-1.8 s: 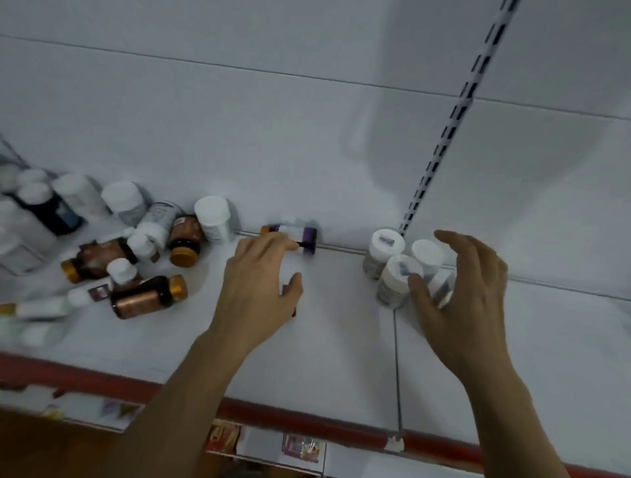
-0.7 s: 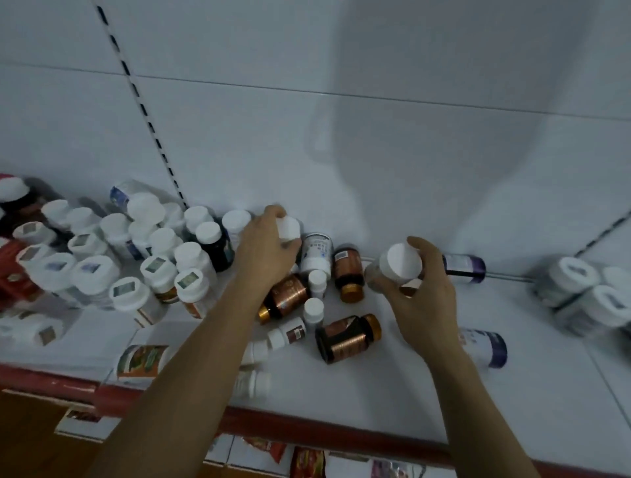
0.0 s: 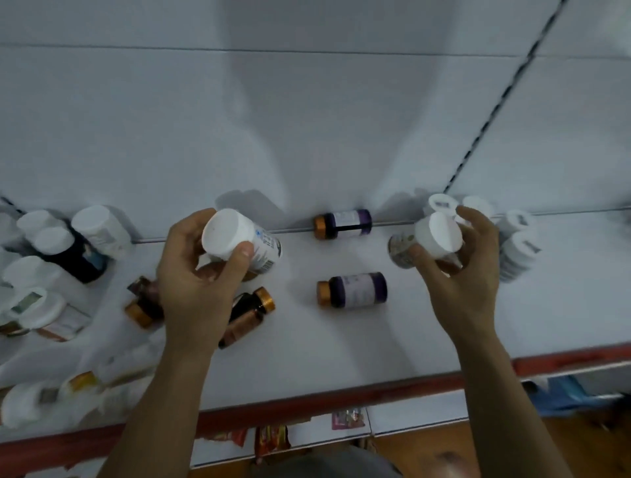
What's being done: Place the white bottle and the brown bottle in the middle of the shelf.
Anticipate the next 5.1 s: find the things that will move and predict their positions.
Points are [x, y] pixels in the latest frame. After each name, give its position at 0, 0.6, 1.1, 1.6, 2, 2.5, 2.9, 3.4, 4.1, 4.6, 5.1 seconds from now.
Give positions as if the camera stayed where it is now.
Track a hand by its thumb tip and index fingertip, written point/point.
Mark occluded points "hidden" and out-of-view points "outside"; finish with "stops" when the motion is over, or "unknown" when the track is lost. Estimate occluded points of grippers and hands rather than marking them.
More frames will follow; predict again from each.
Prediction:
white jar with plain lid: [426, 240] [591, 258] [568, 242] stops
white jar with plain lid: [242, 241] [470, 261] [478, 256] stops
white jar with sticker on lid: [207, 239] [207, 239] [207, 239] [207, 239] [191, 230] [131, 210] [21, 218] [11, 236] [154, 231] [613, 198] [620, 278]
white jar with sticker on lid: outside outside outside outside outside outside outside outside outside [456, 243] [461, 249]
brown bottle with orange cap: [245, 250] [245, 250] [245, 250] [245, 250] [273, 230] [257, 239] stops
left hand: [247, 243]/[220, 218] [489, 275]/[477, 239] [431, 254]/[430, 221] [178, 282]/[159, 255] [73, 289]/[65, 266] outside outside outside outside [456, 253]/[442, 211] [460, 263]/[464, 233]
right hand: [412, 248]/[457, 213] [569, 265]/[608, 244] [538, 245]/[547, 220] [272, 245]/[253, 216] [216, 268]/[171, 238] [113, 237]/[117, 201] outside/[14, 206] [1, 261]/[12, 222] [148, 256]/[160, 209] [594, 202]/[622, 182] [587, 283]/[621, 265]

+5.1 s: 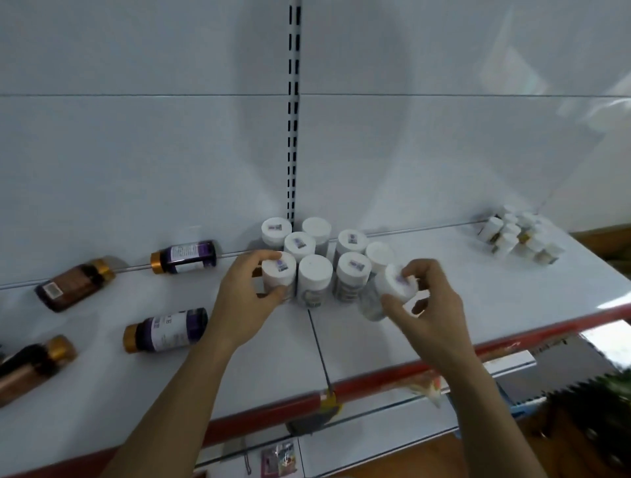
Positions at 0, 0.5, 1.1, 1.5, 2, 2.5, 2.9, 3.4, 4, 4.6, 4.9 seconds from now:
white jar with sticker on lid: [387, 292] [374, 296] stops
white jar with sticker on lid: [279, 275] hidden hidden hidden hidden hidden hidden hidden hidden hidden [296, 273]
white jar with sticker on lid: outside outside outside outside outside outside outside outside outside [261, 258] [255, 255]
left hand: [284, 289]/[282, 259] [71, 309]/[70, 275] outside outside outside outside outside outside outside [75, 311]/[89, 284] [24, 307]/[34, 283]
right hand: [384, 298]/[404, 278] [240, 273]/[243, 262] outside outside outside outside outside outside outside [229, 265]/[243, 235] [154, 286]/[161, 254]

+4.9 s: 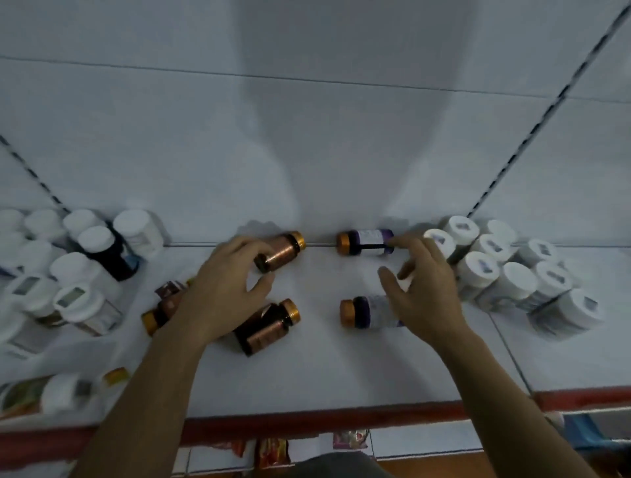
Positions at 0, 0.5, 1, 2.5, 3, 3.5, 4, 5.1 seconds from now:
purple bottle with orange cap: [366, 241] [366, 241] [352, 234] [347, 234] stops
purple bottle with orange cap: [373, 312] [348, 275] stops
brown bottle with orange cap: [266, 326] [280, 321] [298, 281] stops
brown bottle with orange cap: [164, 312] [164, 312] [164, 312] [183, 309] [156, 307] [174, 238] stops
small white bottle with dark red label: [157, 293] [157, 293] [157, 293] [157, 293] [157, 293] [157, 293] [155, 294] [525, 294]
small white bottle with yellow label: [190, 277] [190, 277] [190, 277] [190, 277] [190, 277] [190, 277] [188, 282] outside
left hand: [272, 271]/[274, 251] [291, 332]/[295, 287] [314, 293]/[309, 243] [157, 292]/[172, 270] [103, 301]/[108, 263] [102, 311]/[106, 271] [139, 302]/[154, 280] [498, 269]/[477, 274]
right hand: [379, 270]/[388, 241] [339, 265]/[347, 244] [358, 252]/[344, 229] [219, 263]/[201, 251] [149, 321]/[135, 289] [159, 243]/[174, 221] [187, 286]/[187, 269] outside

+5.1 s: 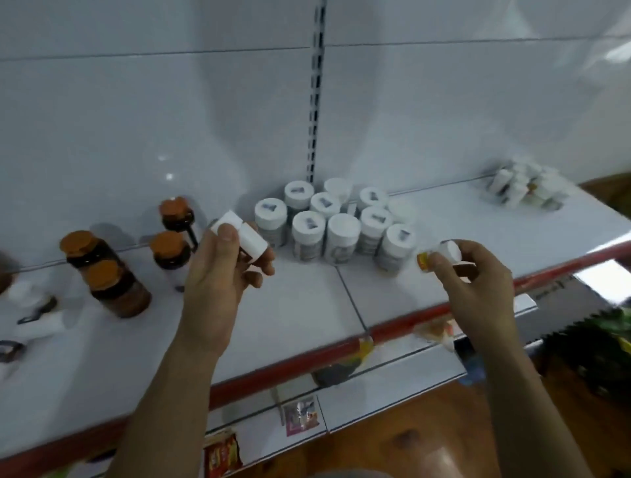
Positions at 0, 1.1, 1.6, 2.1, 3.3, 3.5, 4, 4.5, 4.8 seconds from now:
small white bottle with dark red label: [240, 238] [508, 203] stops
small white bottle with yellow label: [439, 256] [544, 206] hidden hidden hidden hidden [543, 206] stops
small white bottle with pale label: hidden hidden hidden hidden [16, 322] [125, 259] [459, 210] [522, 212] [520, 212]
small white bottle with dark red label: [6, 361] [6, 361] [6, 361] [6, 361] [157, 279] [287, 234] [536, 224] [555, 221] [555, 220]
left hand: [232, 219]/[253, 231] [515, 214]/[500, 200] [354, 264]/[340, 252] outside [21, 337]/[5, 295] [133, 277]/[129, 230] [468, 223]/[462, 200] [526, 221]/[521, 209] [511, 214]/[500, 188]
right hand: [430, 251]/[439, 247] [546, 208]/[571, 191] [454, 206]/[452, 187] [189, 316]/[166, 302] [141, 296]/[140, 274] [275, 245]/[281, 226] [533, 221]/[546, 212] [559, 223]/[583, 204] [572, 220]/[591, 203]

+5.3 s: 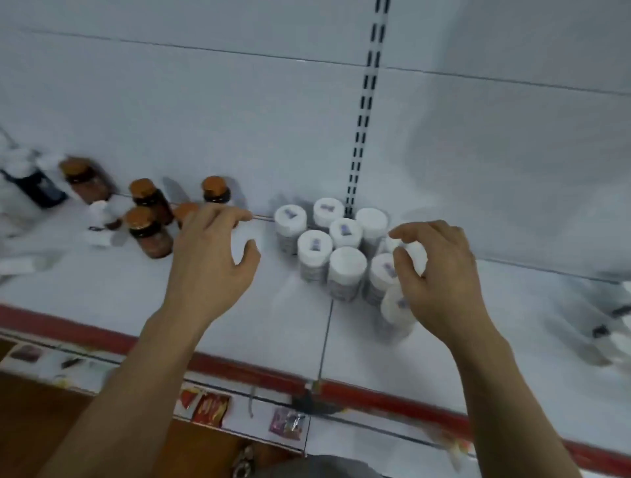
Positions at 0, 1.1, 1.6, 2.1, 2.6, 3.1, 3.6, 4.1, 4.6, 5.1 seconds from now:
small white bottle with yellow label: hidden outside outside [334, 244] [559, 348] [580, 341] stops
small white bottle: hidden [28, 254] [161, 204] [549, 326] outside outside hidden hidden hidden hidden
small white bottle with dark red label: hidden hidden hidden hidden hidden hidden hidden hidden [95, 238] [292, 254]
small white bottle with dark red label: [100, 214] [100, 214] [100, 214] [100, 214] [100, 214] [100, 214] [100, 214] [100, 214] [99, 209] [188, 228]
left hand: [249, 242]/[245, 222] outside outside [339, 257]/[335, 232] [569, 361]/[571, 339] [567, 327]/[556, 290] [131, 256]/[124, 232] [12, 290]/[11, 269] [109, 220]/[101, 197] [197, 238]/[190, 215]
right hand: [403, 256]/[393, 241] [17, 263]/[18, 248] [154, 213]/[156, 184] [543, 321]/[555, 312] outside outside [255, 243]/[248, 222] [88, 256]/[76, 232] [80, 247]/[95, 230] [271, 257]/[292, 241]

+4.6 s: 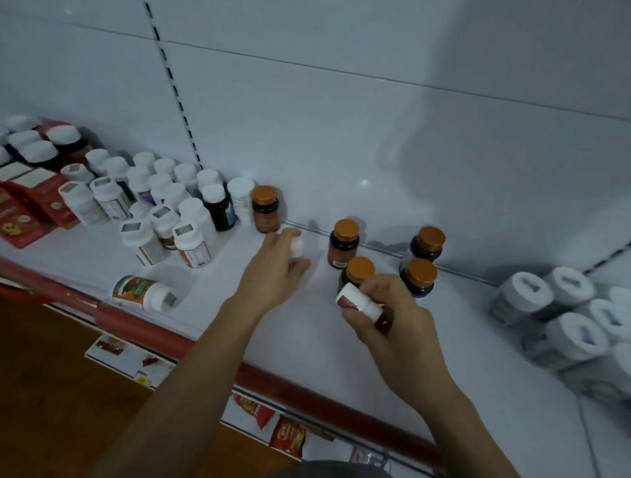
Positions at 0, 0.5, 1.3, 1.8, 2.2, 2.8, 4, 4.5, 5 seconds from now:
purple bottle with orange cap: [417, 278] [417, 278] [417, 278] [417, 278] [417, 278] [424, 281] [447, 290] stops
brown bottle with orange cap: [356, 276] [356, 276] [356, 276] [356, 276] [356, 276] [356, 276] [356, 276] [322, 255] [279, 217]
small white bottle with dark red label: [360, 303] [630, 368] outside hidden hidden hidden hidden hidden hidden
small white bottle with dark red label: [294, 244] [515, 323] outside hidden hidden hidden hidden hidden hidden
white bottle with orange and green label: [144, 294] [144, 294] [144, 294] [144, 294] [144, 294] [144, 294] [242, 237] [257, 226] [257, 226]
left hand: [306, 259]/[297, 232] [531, 338]/[525, 309] outside outside [460, 360]/[440, 320] [346, 289]/[344, 256] [248, 238]/[246, 216] [233, 225]/[234, 206] [108, 200]/[122, 189]
right hand: [343, 312]/[358, 293] [599, 367]/[628, 351] outside outside outside [417, 274]/[434, 272] [327, 258]/[329, 257] [310, 255]/[314, 227] [260, 209]/[262, 190]

